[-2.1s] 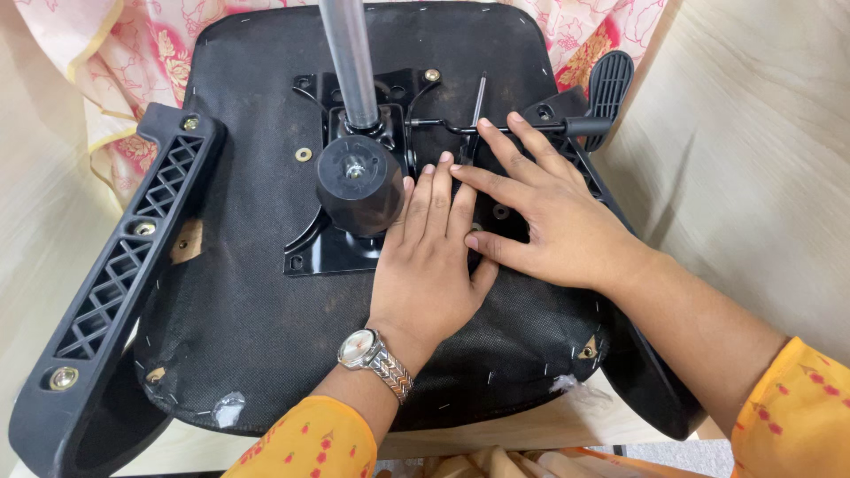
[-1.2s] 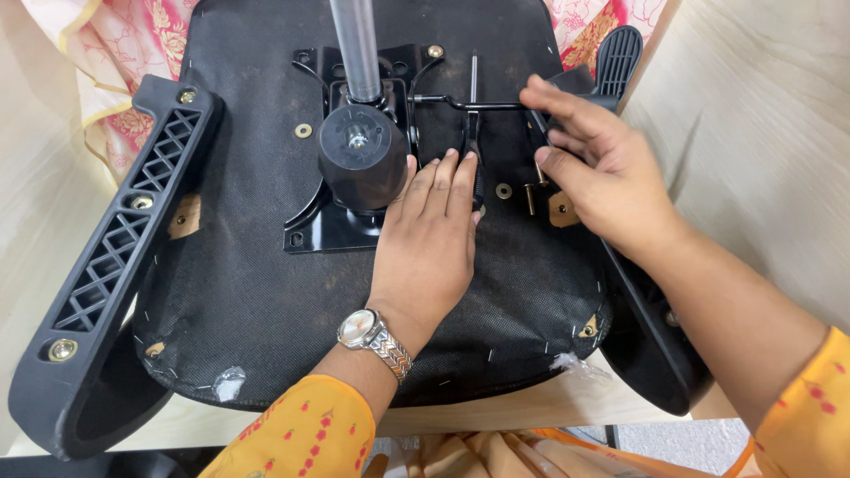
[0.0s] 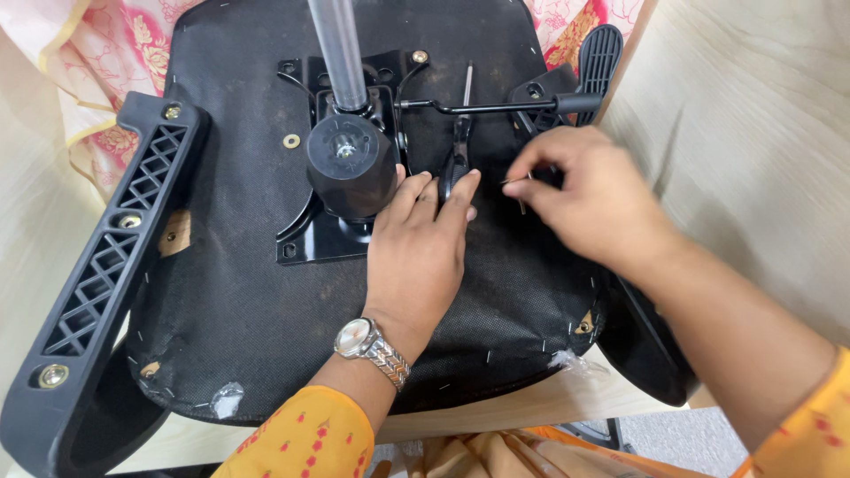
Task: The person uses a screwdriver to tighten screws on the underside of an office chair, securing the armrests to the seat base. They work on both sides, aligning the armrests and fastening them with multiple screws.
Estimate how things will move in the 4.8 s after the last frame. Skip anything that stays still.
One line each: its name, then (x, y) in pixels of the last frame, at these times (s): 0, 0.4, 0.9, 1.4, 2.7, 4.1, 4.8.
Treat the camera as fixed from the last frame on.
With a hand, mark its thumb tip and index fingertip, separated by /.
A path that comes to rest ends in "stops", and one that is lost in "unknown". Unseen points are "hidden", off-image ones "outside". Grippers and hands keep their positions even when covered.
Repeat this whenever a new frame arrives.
black-handled screwdriver: (461, 141) (481, 155) (495, 152) (466, 150) (459, 184) (817, 154) (832, 190)
small metal washer: (509, 182) (641, 205) (651, 245) (558, 179) hidden hidden (474, 174)
brass bolt: (522, 204) (522, 204) (522, 204) (522, 204) (609, 213) (426, 185) (426, 185)
left hand: (469, 207)/(473, 167) (471, 210)/(470, 174) (437, 216)/(425, 178) (423, 195)/(416, 167) (440, 200)/(425, 152) (772, 146)/(761, 49) (666, 311)/(663, 282)
right hand: (514, 188)/(520, 176) (647, 204)/(642, 198) (663, 243)/(654, 240) (572, 183)/(572, 175) (614, 203)/(600, 193) (698, 211)/(715, 99) (782, 149)/(773, 119)

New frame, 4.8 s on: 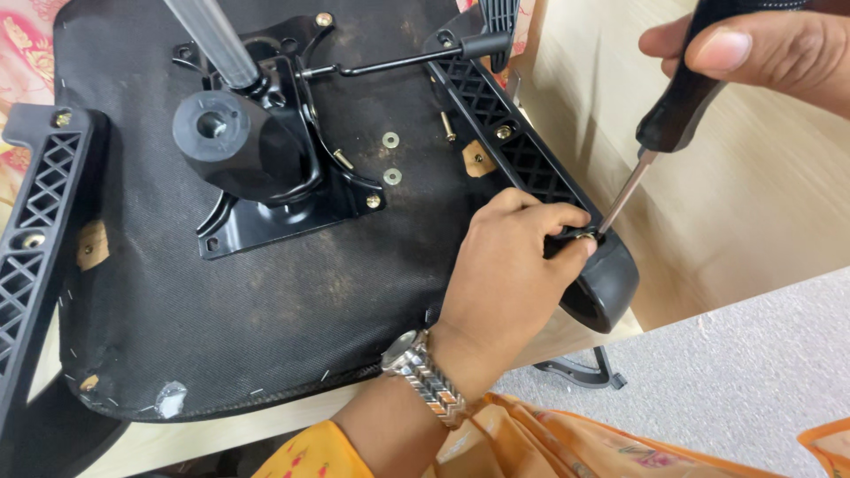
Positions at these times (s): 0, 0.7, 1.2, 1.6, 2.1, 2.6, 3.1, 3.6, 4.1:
black-handled screwdriver: (688, 93) (696, 116) (719, 115) (716, 101) (710, 116) (702, 120) (697, 109) (702, 83) (738, 94)
brass armrest screw: (587, 239) (605, 250) (615, 249) (604, 244) (604, 243) (600, 244) (603, 241) hidden hidden
left hand: (587, 246)/(583, 218) (587, 242)/(597, 233) (589, 244)/(599, 232) (597, 252)/(598, 231) (594, 245)/(599, 227) (588, 243)/(596, 228) (587, 242)/(601, 224) (617, 236)/(602, 228) (612, 249)/(602, 230)
right hand: (669, 58)/(665, 27) (714, 88)/(690, 55) (723, 104)/(709, 26) (719, 103)/(703, 14) (696, 108)/(688, 30) (695, 113)/(687, 35) (675, 144)/(685, 76) (692, 73)/outside (702, 37)/outside

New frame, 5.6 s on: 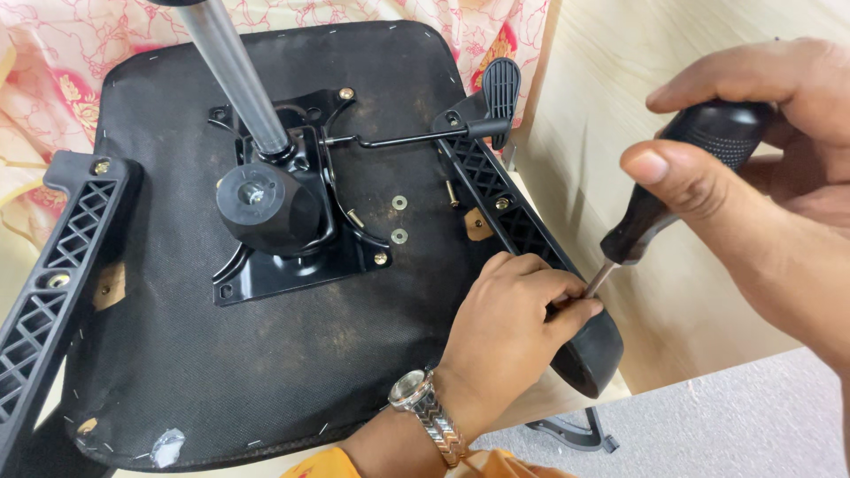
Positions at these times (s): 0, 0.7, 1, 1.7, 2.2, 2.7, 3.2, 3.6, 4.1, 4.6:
black-handled screwdriver: (664, 193) (654, 182) (645, 189) (655, 192) (646, 183) (635, 176) (637, 183) (664, 181) (650, 186) (644, 181)
left hand: (594, 307)/(580, 303) (590, 311)/(578, 298) (589, 312)/(578, 298) (591, 304)/(576, 294) (583, 306)/(575, 292) (585, 301)/(586, 283) (584, 303)/(577, 291) stops
right hand: (634, 168)/(671, 97) (641, 183)/(668, 71) (656, 179)/(672, 73) (635, 178)/(699, 68) (609, 188)/(669, 79) (608, 181)/(657, 62) (668, 148)/(642, 76) (610, 161)/(696, 80) (671, 141)/(616, 59) (664, 153)/(644, 71)

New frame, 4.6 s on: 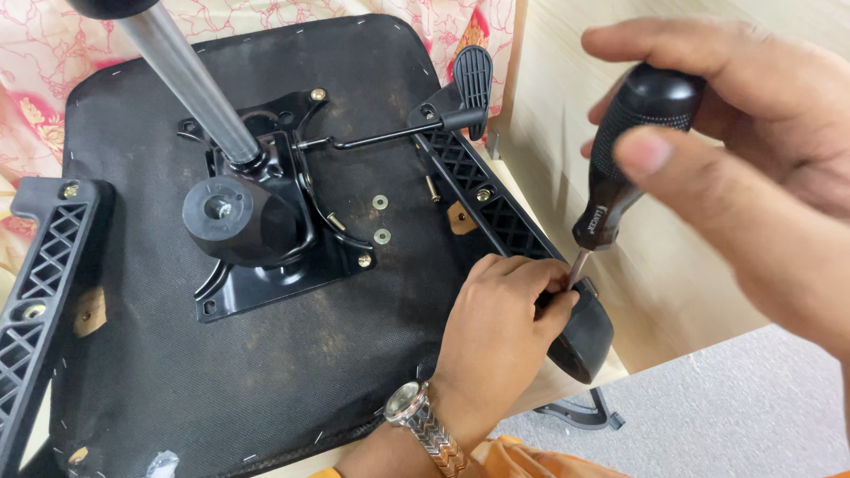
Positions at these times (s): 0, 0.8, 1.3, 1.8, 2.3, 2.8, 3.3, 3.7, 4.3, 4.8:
black-handled screwdriver: (619, 173) (614, 175) (626, 198) (592, 204) (602, 205) (608, 184) (607, 198) (614, 178) (606, 184) (600, 182)
right hand: (637, 143)/(612, 59) (660, 129)/(642, 64) (613, 176)/(604, 106) (557, 247)/(566, 136) (626, 196)/(585, 106) (611, 180)/(602, 81) (570, 231)/(579, 108) (595, 203)/(613, 79) (637, 174)/(591, 83) (573, 202)/(576, 99)

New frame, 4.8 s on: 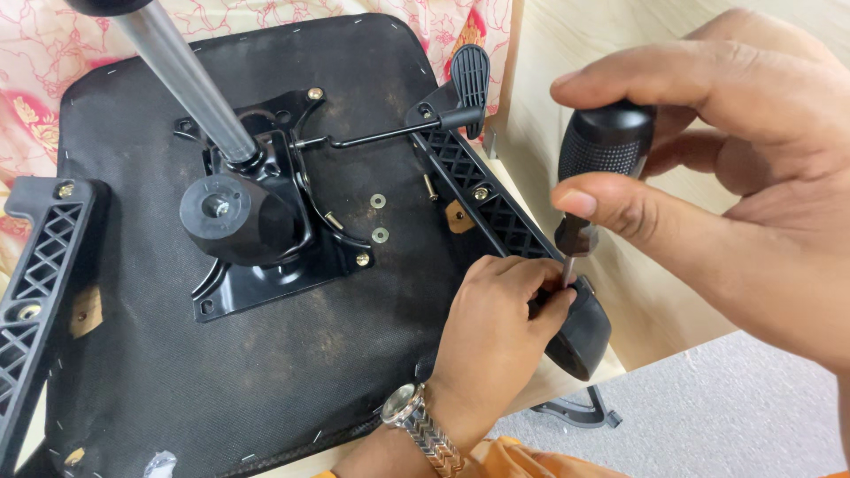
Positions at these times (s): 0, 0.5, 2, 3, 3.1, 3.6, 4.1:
black-handled screwdriver: (595, 179) (638, 177) (636, 193) (633, 200) (630, 199) (649, 191) (634, 176)
right hand: (569, 199)/(571, 97) (613, 152)/(672, 61) (613, 171)/(612, 105) (646, 202)/(604, 122) (635, 205)/(602, 123) (603, 192)/(619, 103) (607, 181)/(621, 54)

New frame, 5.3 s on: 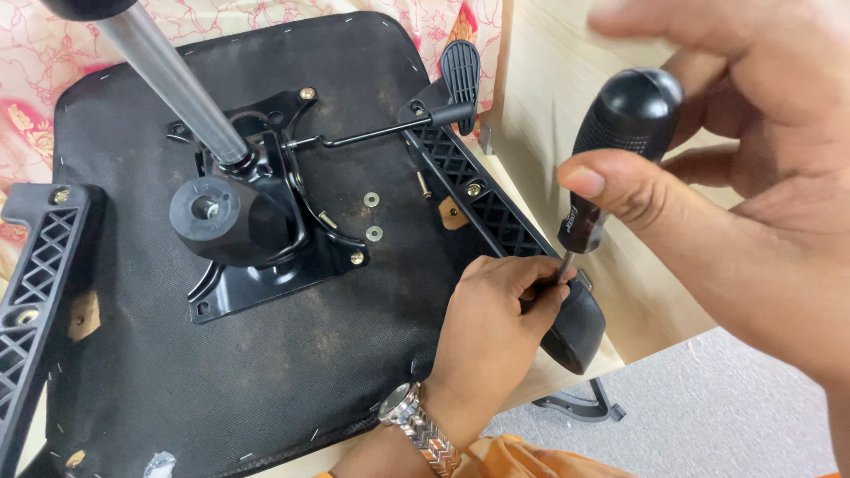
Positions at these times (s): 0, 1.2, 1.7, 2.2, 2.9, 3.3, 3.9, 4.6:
black-handled screwdriver: (606, 170) (604, 189) (606, 171) (600, 176) (663, 189) (647, 208) (617, 199) (611, 190)
right hand: (572, 183)/(622, 45) (594, 230)/(573, 91) (549, 200)/(609, 63) (610, 178)/(578, 76) (606, 173)/(664, 116) (624, 224)/(628, 167) (617, 201)/(585, 121) (584, 208)/(580, 110)

